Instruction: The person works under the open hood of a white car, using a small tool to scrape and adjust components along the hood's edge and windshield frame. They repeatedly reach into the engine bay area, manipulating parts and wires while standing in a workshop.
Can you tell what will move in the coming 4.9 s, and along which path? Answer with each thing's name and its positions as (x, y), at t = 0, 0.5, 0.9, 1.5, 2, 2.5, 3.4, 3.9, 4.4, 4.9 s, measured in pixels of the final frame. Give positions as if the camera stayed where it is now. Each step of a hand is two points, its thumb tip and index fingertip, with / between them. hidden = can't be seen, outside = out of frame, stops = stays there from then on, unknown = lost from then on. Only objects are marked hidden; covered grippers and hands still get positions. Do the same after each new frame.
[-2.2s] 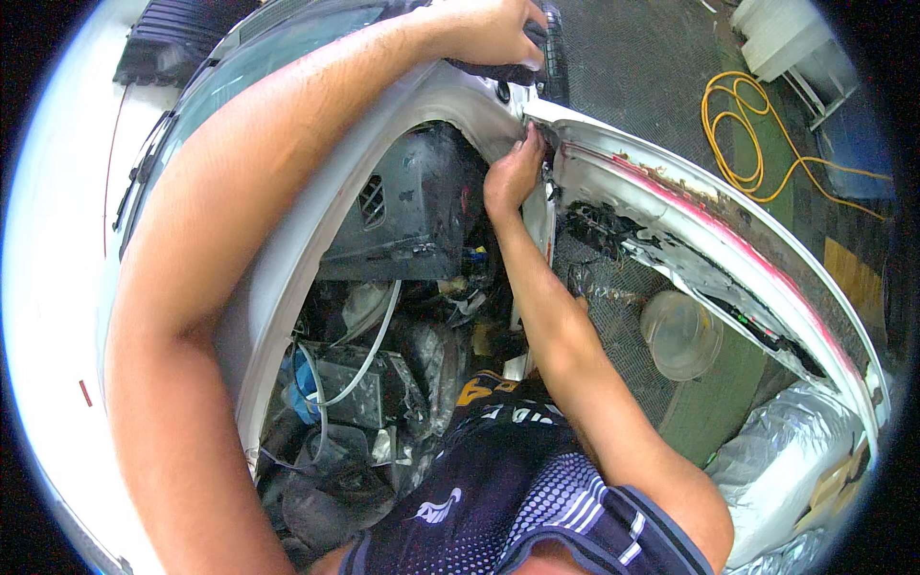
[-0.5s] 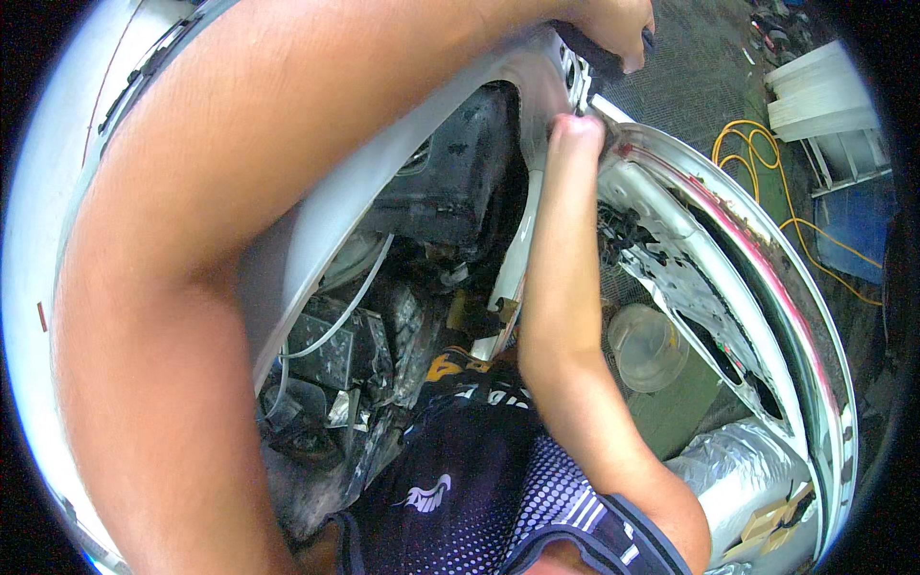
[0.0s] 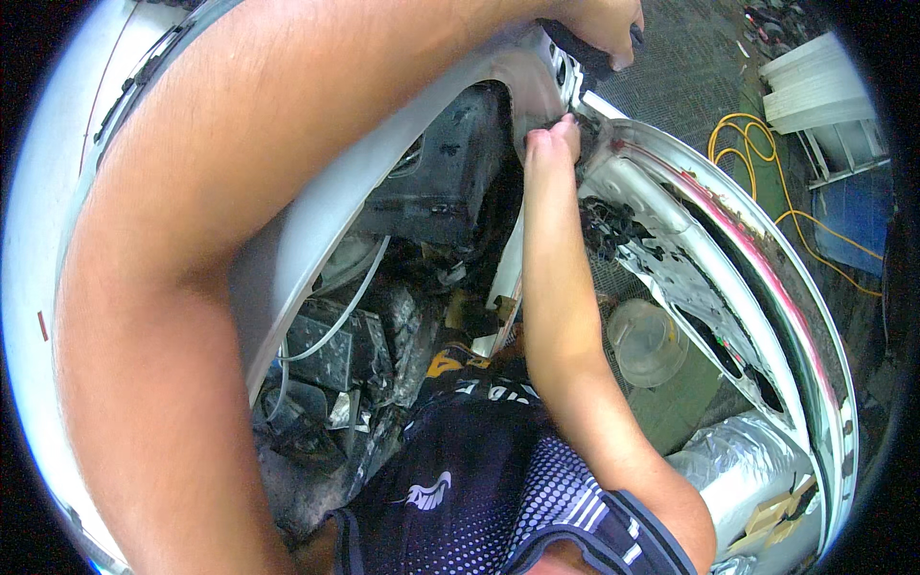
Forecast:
small black sandpaper piece: (582, 132) (581, 130) (585, 124) (578, 126) (630, 151) outside (592, 61) (583, 83) (562, 115) (567, 147)
dark cloth rag: (579, 49) (580, 46) (582, 48) (574, 48) (587, 55) (548, 26) outside stops
left hand: (612, 56)/(618, 41) (613, 58)/(618, 42) (616, 59)/(618, 44) (612, 58)/(610, 39) (583, 41)/(600, 43) unknown
right hand: (574, 113)/(559, 111) (572, 119)/(571, 124) (581, 103)/(589, 118) (567, 113)/(574, 137) (619, 158)/(624, 127) outside (591, 68)/(595, 66) (589, 73)/(592, 71) (579, 78)/(583, 90) (592, 92)/(584, 90)

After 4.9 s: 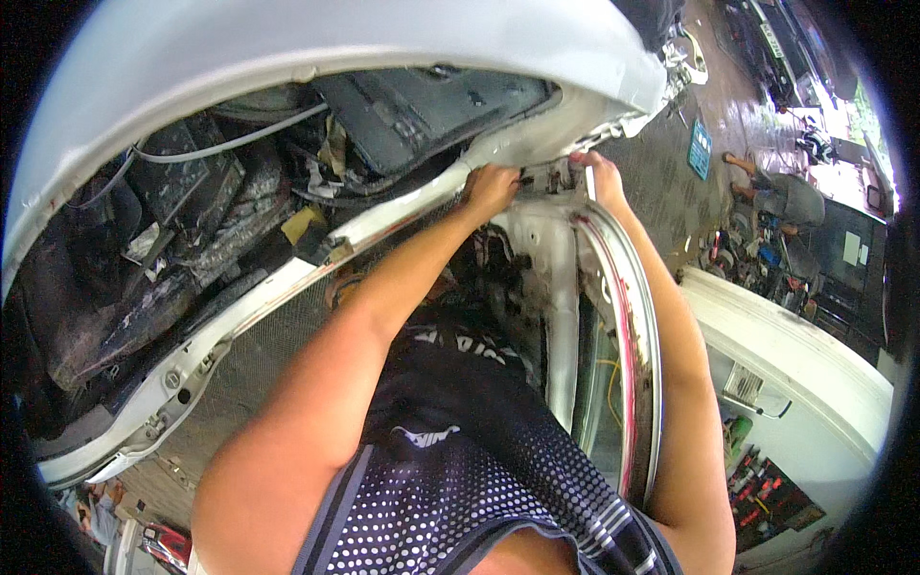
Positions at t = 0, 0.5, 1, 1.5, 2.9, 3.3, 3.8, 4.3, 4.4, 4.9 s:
small black sandpaper piece: (515, 180) (513, 176) (544, 170) (543, 174) (553, 177) (551, 180) (572, 180) stops
left hand: (526, 184)/(517, 180) (521, 179)/(511, 187) (554, 172)/(550, 177) (552, 175)/(545, 178) (558, 182)/(544, 177) (551, 182)/(548, 171) (561, 179)/(556, 178) (560, 182)/(564, 183) (557, 184)/(563, 185) (574, 178)/(573, 174)

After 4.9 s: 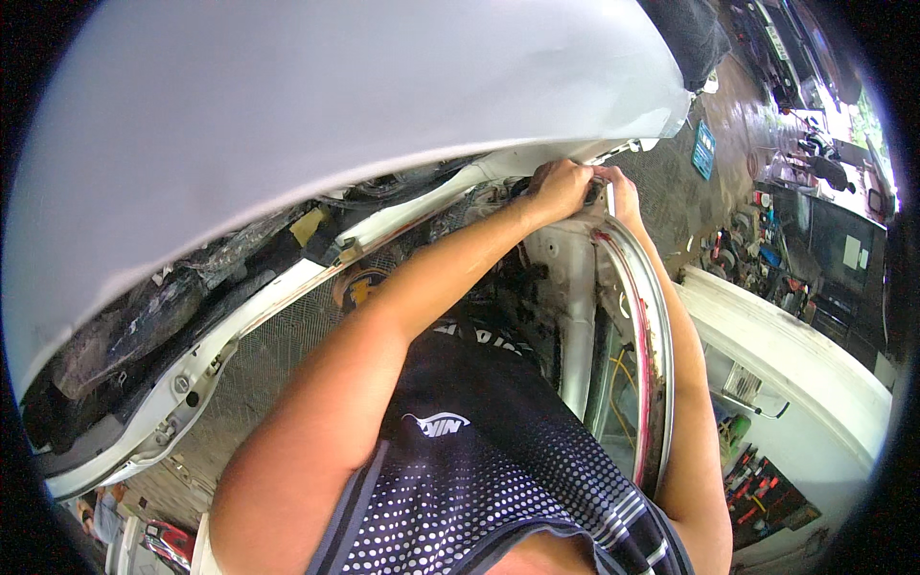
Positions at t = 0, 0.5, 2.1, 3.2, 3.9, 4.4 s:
small black sandpaper piece: (590, 191) (593, 188) hidden (590, 196) (563, 174) (582, 183)
left hand: (589, 188)/(588, 183) (586, 190)/(588, 187) (584, 189)/(586, 186) (588, 192)/(595, 193) (557, 178)/(561, 164) (584, 190)/(587, 173)

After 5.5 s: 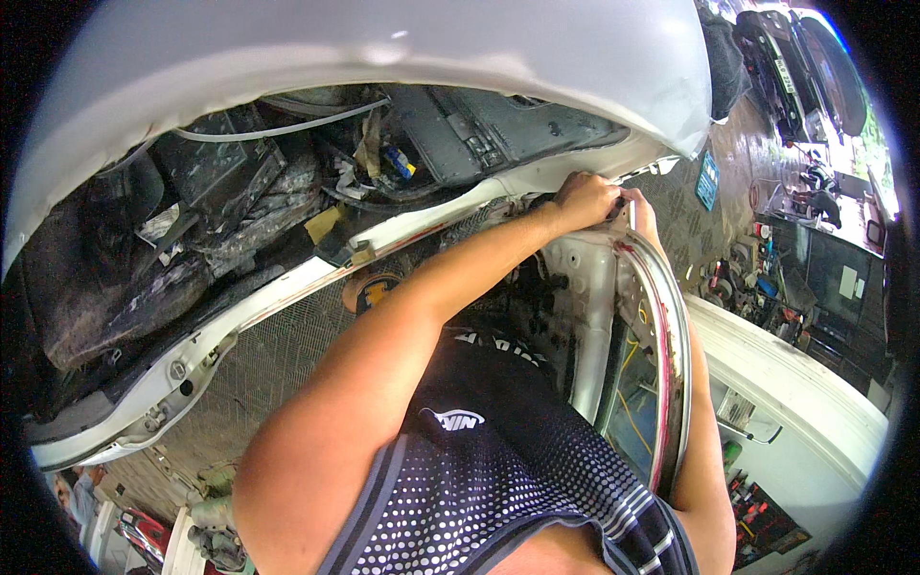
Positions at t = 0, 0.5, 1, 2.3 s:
left hand: (614, 205)/(615, 201) (598, 205)/(601, 197) (618, 214)/(623, 210) (595, 211)/(597, 208)

